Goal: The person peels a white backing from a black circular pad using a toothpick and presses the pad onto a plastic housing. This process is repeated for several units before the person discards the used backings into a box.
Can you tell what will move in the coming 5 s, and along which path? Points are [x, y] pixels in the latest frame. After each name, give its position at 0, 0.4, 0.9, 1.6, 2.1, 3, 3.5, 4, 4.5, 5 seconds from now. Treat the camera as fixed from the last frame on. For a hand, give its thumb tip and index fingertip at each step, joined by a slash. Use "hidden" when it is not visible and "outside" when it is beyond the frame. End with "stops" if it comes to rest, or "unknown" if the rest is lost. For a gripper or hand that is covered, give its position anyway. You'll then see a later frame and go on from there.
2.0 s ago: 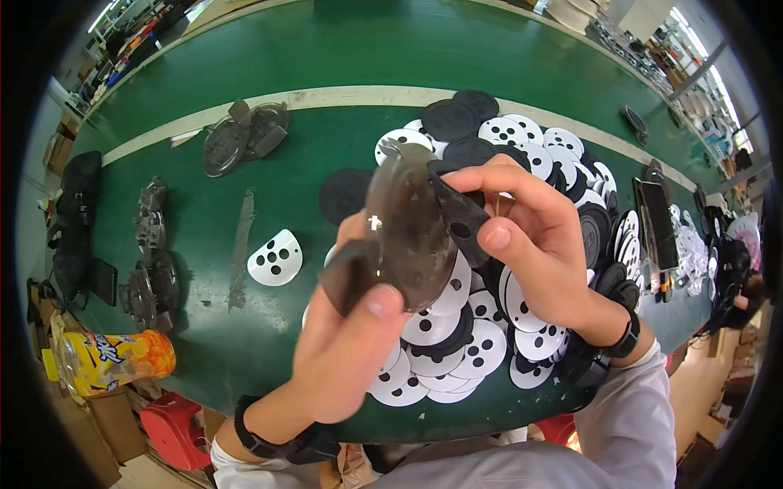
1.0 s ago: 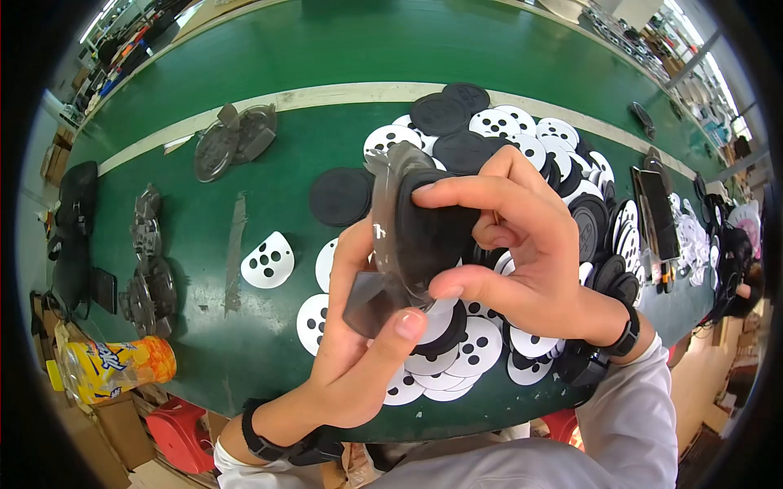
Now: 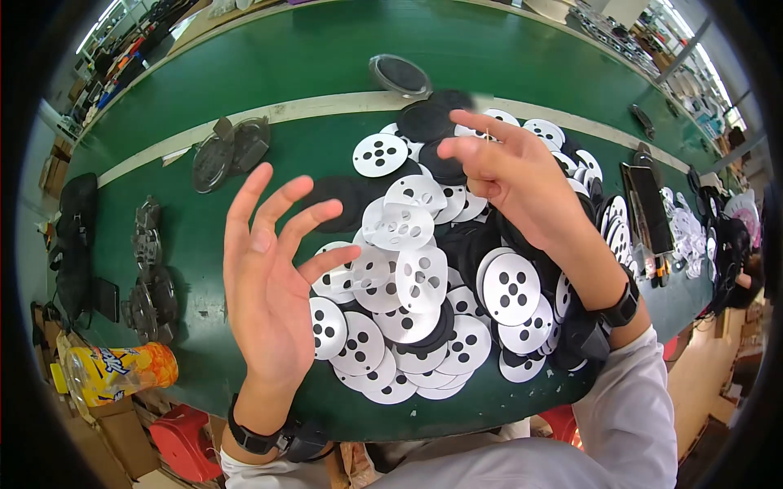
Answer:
smoky translucent plastic housing: [400, 76] [394, 6] stops
black circular pad: [400, 73] [394, 2] stops
black circular pad: [440, 163] [450, 158] [444, 145] [369, 262] [371, 275] [373, 285] [370, 287] [374, 282] [386, 300] [368, 281]
white perforated backing: hidden hidden [441, 148] [373, 262] [374, 277] [376, 287] [372, 290] [377, 286] [389, 304] [369, 283]
wooden toothpick: hidden hidden hidden [449, 205] [423, 249] [413, 262] [408, 263] [414, 270] [419, 277] [451, 277]
left hand: [261, 230]/[271, 171] [297, 241]/[310, 198] [334, 245]/[367, 221] [353, 265]/[368, 247] [384, 295]/[382, 261] [381, 287]/[376, 263] [376, 288]/[381, 263] [379, 286]/[382, 268] [397, 312]/[388, 283] [384, 284]/[368, 262]
right hand: [474, 134]/[455, 134] [464, 170]/[482, 142] [470, 185]/[472, 170] [447, 235]/[423, 203] [447, 244]/[422, 242] [457, 263]/[414, 241] [458, 261]/[418, 238] [447, 270]/[424, 229] [424, 274]/[442, 257] [423, 278]/[429, 243]

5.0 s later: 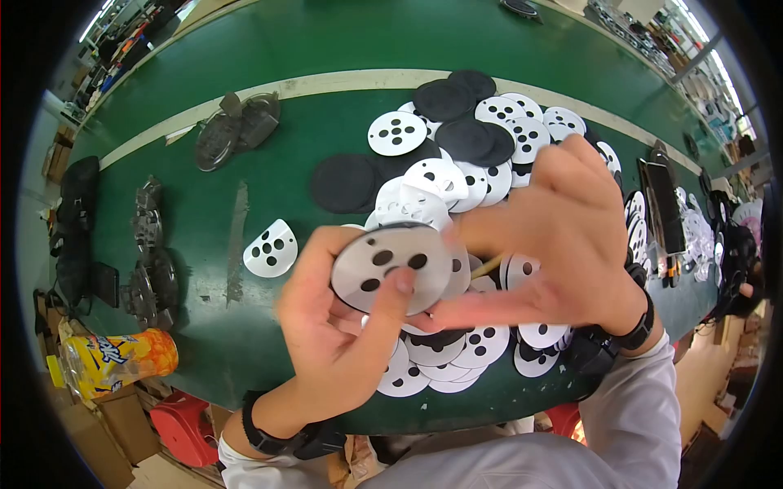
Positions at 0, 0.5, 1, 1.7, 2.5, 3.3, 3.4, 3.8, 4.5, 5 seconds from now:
black circular pad: [391, 269] [392, 258] [403, 259] [359, 227] [431, 200] [476, 183] [462, 178] [447, 178] [449, 175] [447, 201]
white perforated backing: [391, 270] [400, 279] [415, 288] [415, 212] [392, 215] hidden hidden hidden hidden hidden
smoky translucent plastic housing: [217, 137] [217, 137] [217, 137] [217, 137] [217, 137] [388, 195] [402, 194] [418, 205] [417, 210] [418, 199]
wooden toothpick: [486, 267] [448, 330] hidden hidden hidden hidden hidden hidden hidden hidden
left hand: [411, 273]/[391, 247] [398, 266]/[393, 225] [374, 269]/[416, 236] [289, 217]/[324, 191] [280, 166]/[250, 106] [349, 229]/[349, 152] [387, 252]/[384, 171] [412, 273]/[401, 183] [414, 280]/[404, 189] [417, 281]/[401, 181]
right hand: [453, 267]/[465, 228] [449, 302]/[447, 276] [476, 284]/[456, 262] [496, 175]/[467, 191] [466, 230]/[433, 194] [505, 197]/[460, 141] [512, 199]/[452, 154] [484, 196]/[439, 161] [497, 191]/[443, 167] [456, 264]/[443, 166]

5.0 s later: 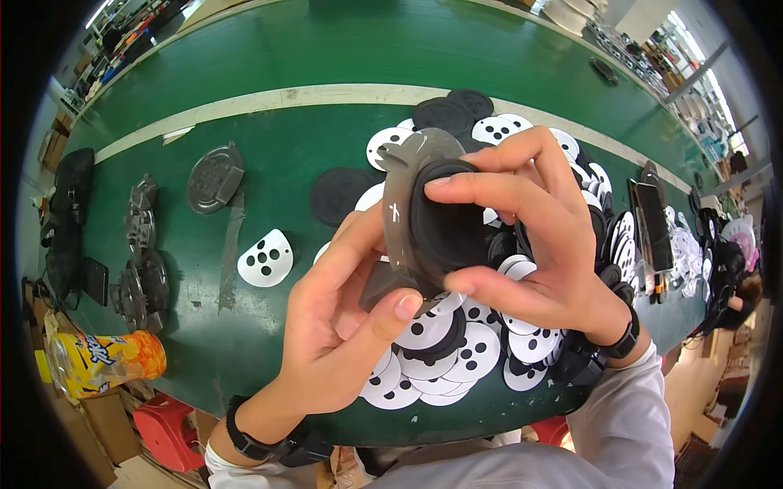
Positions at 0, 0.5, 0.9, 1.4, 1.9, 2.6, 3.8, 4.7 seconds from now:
black circular pad: [449, 220] [435, 247] [421, 272] [590, 92] stops
smoky translucent plastic housing: [422, 218] [423, 247] [419, 261] [589, 94] stops
left hand: [418, 297]/[405, 199] [411, 281]/[376, 197] [383, 280]/[371, 196] [308, 220]/[329, 180] [327, 219]/[342, 203] [337, 217]/[351, 209] [336, 215]/[345, 207] [336, 216]/[345, 205]
right hand: [456, 281]/[448, 187] [449, 299]/[442, 221] [466, 265]/[495, 249] [486, 168]/[502, 137] [487, 182]/[493, 150] [464, 126]/[461, 102] [501, 154]/[499, 132] [504, 174]/[498, 146]

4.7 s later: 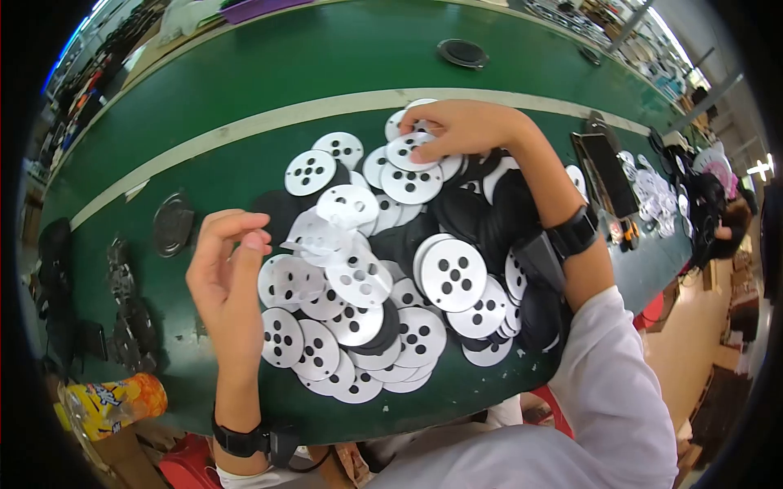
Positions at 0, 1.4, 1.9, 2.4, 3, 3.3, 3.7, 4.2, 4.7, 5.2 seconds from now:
smoky translucent plastic housing: [174, 224] [174, 224] [174, 224] [174, 224] [174, 224] [174, 224] [174, 224] [241, 189] [290, 216] [286, 218]
black circular pad: [414, 152] [288, 279] [300, 278] [166, 235] [262, 239] [307, 274] [326, 206] [314, 197] [301, 205] [303, 200]
white perforated backing: [414, 152] [302, 281] [305, 283] [329, 255] hidden hidden hidden hidden hidden hidden
wooden toothpick: hidden [323, 245] hidden hidden [327, 173] hidden hidden hidden hidden hidden
left hand: [253, 235]/[262, 225] [307, 285]/[302, 254] [324, 298]/[325, 259] [137, 247]/[158, 226] [200, 253]/[246, 222] [251, 264]/[294, 236] [198, 215]/[173, 194] [243, 244]/[215, 184] [302, 299]/[272, 218] [306, 298]/[278, 219]
right hand: [417, 160]/[413, 134] [348, 241]/[332, 236] [338, 279]/[302, 245] [364, 238]/[334, 222] [344, 247]/[321, 216] [348, 351]/[298, 254] [334, 272]/[302, 195] [329, 214]/[290, 175] [325, 238]/[297, 195] [351, 234]/[291, 193]

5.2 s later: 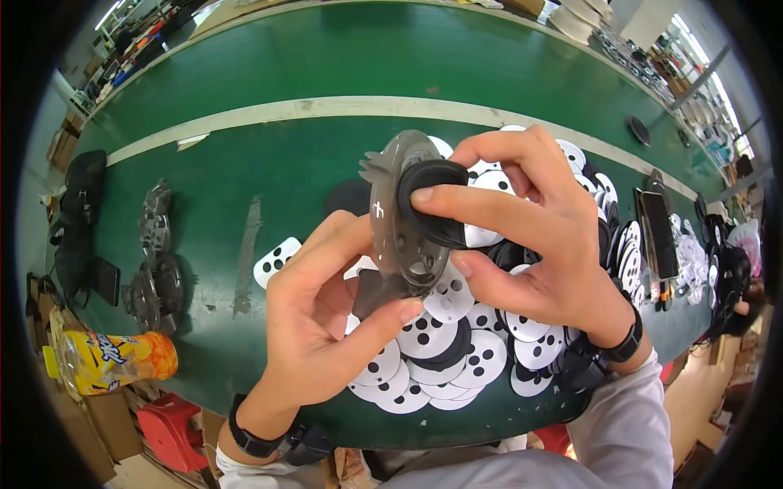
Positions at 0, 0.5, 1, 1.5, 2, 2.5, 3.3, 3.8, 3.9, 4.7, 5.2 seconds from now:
smoky translucent plastic housing: [405, 218] [416, 211] [410, 259] [612, 80] stops
black circular pad: [433, 204] [429, 216] [415, 265] [613, 75] stops
black circular pad: hidden hidden hidden [502, 197] [484, 197] [391, 256] [400, 267] [400, 273] [408, 267] [300, 190] [441, 292]
white perforated backing: hidden hidden hidden [502, 197] [484, 197] [391, 257] [401, 269] [403, 275] [410, 269] [394, 245] hidden
wooden toothpick: hidden hidden [531, 217] hidden hidden hidden [448, 235] hidden hidden hidden hidden
left hand: [412, 308]/[404, 219] [391, 305]/[385, 208] [388, 270]/[386, 202] [268, 212]/[304, 171] [392, 254]/[378, 204] [396, 262]/[398, 226] [402, 274]/[403, 244] [406, 286]/[417, 236] [430, 299]/[425, 227] [240, 194]/[261, 190] [387, 262]/[410, 270]
right hand: [476, 252]/[437, 197] [461, 239]/[460, 160] [460, 254]/[490, 251] [504, 199]/[502, 171] [510, 187]/[521, 169] [494, 217]/[448, 211] [475, 228]/[441, 210] [437, 271]/[433, 239] [443, 251]/[443, 224] [455, 233]/[437, 235] [437, 385]/[464, 310]

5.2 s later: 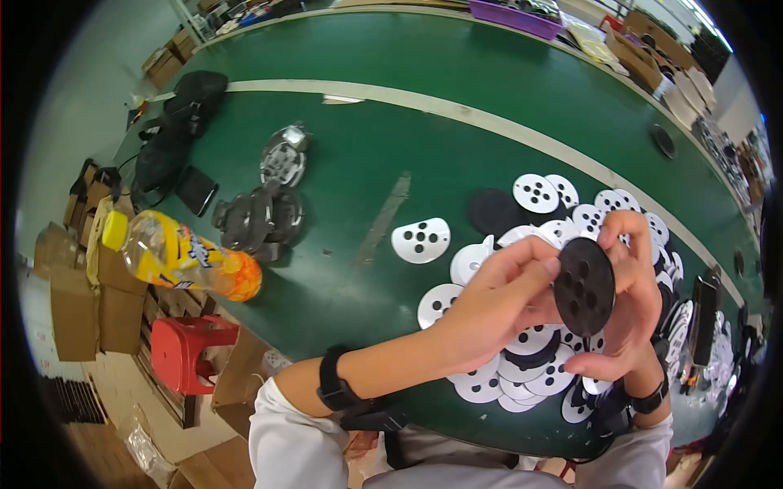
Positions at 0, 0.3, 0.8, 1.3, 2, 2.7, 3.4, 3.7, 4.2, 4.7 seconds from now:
black circular pad: [584, 287] [579, 310] [621, 279] [604, 242] [623, 234] [631, 250] [625, 243] [612, 251] [610, 256] [602, 250]
smoky translucent plastic housing: [283, 165] [283, 165] [279, 157] [423, 178] [554, 226] [556, 209] [585, 245] [581, 255] [582, 250] [583, 238]
smoky translucent plastic housing: [289, 141] [289, 141] [290, 138] [434, 150] [511, 147] stops
bunch of smoky plastic housings: [259, 220] [259, 220] [235, 222] [349, 212] [444, 219] stops
wooden toothpick: hidden hidden hidden hidden hidden hidden [660, 273] [650, 278] [651, 278] [655, 243]
left hand: [550, 257]/[562, 268] [569, 273]/[577, 288] [304, 161]/[271, 136] [444, 205]/[425, 150] [485, 164]/[587, 183] [567, 245]/[546, 163] [588, 312]/[556, 262] [582, 329]/[566, 287] [581, 323]/[560, 280] [574, 284]/[549, 249]
right hand: [558, 359]/[599, 301] [544, 361]/[583, 316] [636, 320]/[625, 242] [609, 287]/[607, 248] [618, 280]/[624, 237] [660, 243]/[621, 219] [627, 288]/[619, 236] [600, 305]/[609, 240] [581, 300]/[613, 236] [620, 231]/[602, 222]

